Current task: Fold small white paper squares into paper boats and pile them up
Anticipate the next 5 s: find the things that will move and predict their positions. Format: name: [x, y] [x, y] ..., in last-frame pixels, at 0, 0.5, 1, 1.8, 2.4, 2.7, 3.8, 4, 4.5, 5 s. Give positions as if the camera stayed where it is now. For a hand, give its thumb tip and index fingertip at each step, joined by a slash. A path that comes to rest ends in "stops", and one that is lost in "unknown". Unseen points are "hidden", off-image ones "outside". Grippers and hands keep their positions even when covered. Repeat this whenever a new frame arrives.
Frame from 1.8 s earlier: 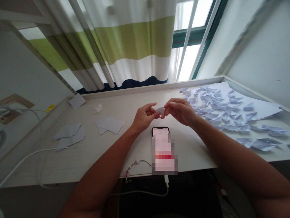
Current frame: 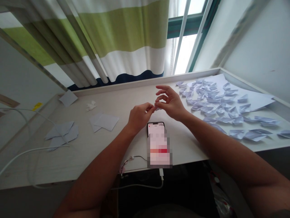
small white folded paper boat: [156, 107] [156, 105] [155, 107] [149, 105] [153, 104] [151, 104] [153, 104] [152, 103] [152, 103] [155, 106]
left hand: [157, 108]/[155, 111] [155, 106]/[152, 110] [155, 105]/[154, 107] [151, 101]/[147, 104] [156, 107]/[152, 104] [154, 103]/[150, 103] [153, 101]/[152, 103] [154, 102]/[153, 103] [154, 102]/[152, 101] [156, 105]/[154, 105]
right hand: [155, 105]/[156, 88] [157, 102]/[157, 90] [153, 105]/[155, 105] [151, 108]/[147, 104] [152, 104]/[153, 106] [151, 104]/[152, 104] [154, 98]/[154, 104] [154, 103]/[156, 101] [153, 103]/[152, 102] [154, 102]/[156, 104]

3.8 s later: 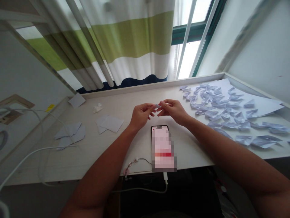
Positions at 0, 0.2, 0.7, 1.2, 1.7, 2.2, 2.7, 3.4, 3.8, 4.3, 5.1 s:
left hand: [158, 105]/[157, 107] [159, 106]/[157, 107] [159, 106]/[156, 105] [160, 109]/[158, 108] [159, 109]/[158, 113] [159, 109]/[159, 109] [160, 110]/[158, 108] [160, 107]/[157, 108] [159, 106]/[156, 106] [160, 107]/[158, 109] [156, 104]/[154, 105]
right hand: [159, 102]/[159, 107] [158, 106]/[160, 105] [158, 107]/[157, 106] [159, 106]/[160, 107] [157, 104]/[161, 111] [155, 108]/[153, 107] [156, 108]/[154, 110] [156, 109]/[156, 110] [156, 108]/[156, 109] [155, 109]/[157, 109] [159, 100]/[160, 102]

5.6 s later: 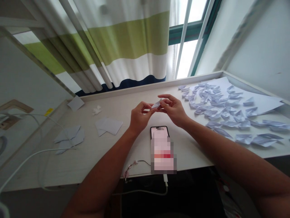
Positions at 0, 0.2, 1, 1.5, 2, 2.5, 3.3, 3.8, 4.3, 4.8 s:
small white folded paper boat: [157, 105] [156, 106] [155, 109] [152, 108] [155, 110] [156, 107] [161, 108] [183, 95] [193, 86] hidden
left hand: [159, 109]/[151, 110] [158, 109]/[150, 110] [158, 111]/[157, 111] [157, 109]/[152, 104] [160, 109]/[156, 111] [158, 106]/[159, 106] [165, 108]/[161, 110] [183, 95]/[181, 96] [190, 85]/[189, 85] [141, 111]/[143, 112]
right hand: [159, 101]/[158, 98] [158, 106]/[160, 103] [155, 111]/[158, 108] [154, 110]/[157, 109] [155, 109]/[157, 111] [156, 104]/[156, 105] [161, 109]/[158, 108] [184, 97]/[183, 96] unknown

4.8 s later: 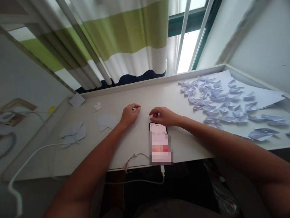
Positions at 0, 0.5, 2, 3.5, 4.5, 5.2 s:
white paper square: [110, 122] [110, 122] [108, 123] [152, 107] stops
left hand: [140, 108]/[142, 108] [134, 109]/[135, 109] [100, 122]/[104, 121] [146, 104]/[147, 104] [151, 108]/[149, 110] [150, 107]/[148, 110]
right hand: [153, 119]/[149, 117] [151, 126]/[149, 121] [113, 128]/[115, 126] [154, 103]/[155, 102] [151, 104]/[153, 105] [151, 101]/[155, 106]

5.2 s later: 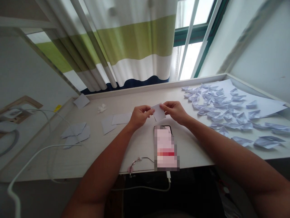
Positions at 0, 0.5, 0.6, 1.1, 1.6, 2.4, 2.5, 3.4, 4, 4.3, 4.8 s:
left hand: [156, 110]/[154, 113] [158, 108]/[155, 115] [158, 107]/[156, 113] [158, 107]/[155, 112] [156, 107]/[154, 110] [157, 112]/[153, 103] [156, 111]/[155, 109] [158, 115]/[154, 115] [153, 110]/[151, 113] [157, 112]/[155, 112] [155, 112]/[153, 110]
right hand: [159, 104]/[161, 110] [159, 103]/[160, 109] [160, 102]/[162, 109] [159, 104]/[163, 113] [157, 108]/[159, 110] [157, 109]/[158, 105] [157, 111]/[157, 109] [156, 112]/[159, 118] [157, 112]/[156, 111] [158, 108]/[160, 110] [157, 110]/[158, 109]

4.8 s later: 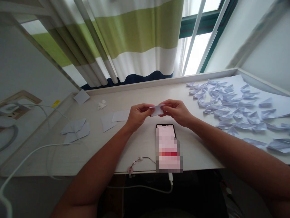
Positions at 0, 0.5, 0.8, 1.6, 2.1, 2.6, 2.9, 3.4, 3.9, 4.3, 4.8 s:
white paper square: [157, 110] [157, 112] [157, 113] [156, 115] [157, 117] [158, 116] [154, 112] [156, 112] [159, 113] [161, 113] [163, 114]
left hand: [158, 109]/[155, 107] [153, 111]/[155, 108] [157, 111]/[155, 110] [158, 110]/[155, 115] [160, 113]/[157, 116] [163, 114]/[159, 117] [158, 108]/[156, 112] [158, 107]/[158, 109] [162, 110]/[161, 110] [164, 112]/[161, 113] [164, 117]/[163, 114]
right hand: [160, 108]/[160, 106] [160, 108]/[160, 108] [158, 109]/[160, 111] [156, 112]/[157, 114] [156, 113]/[158, 115] [156, 111]/[157, 114] [157, 112]/[153, 107] [158, 109]/[153, 109] [157, 111]/[152, 108] [156, 112]/[152, 110] [157, 112]/[156, 113]

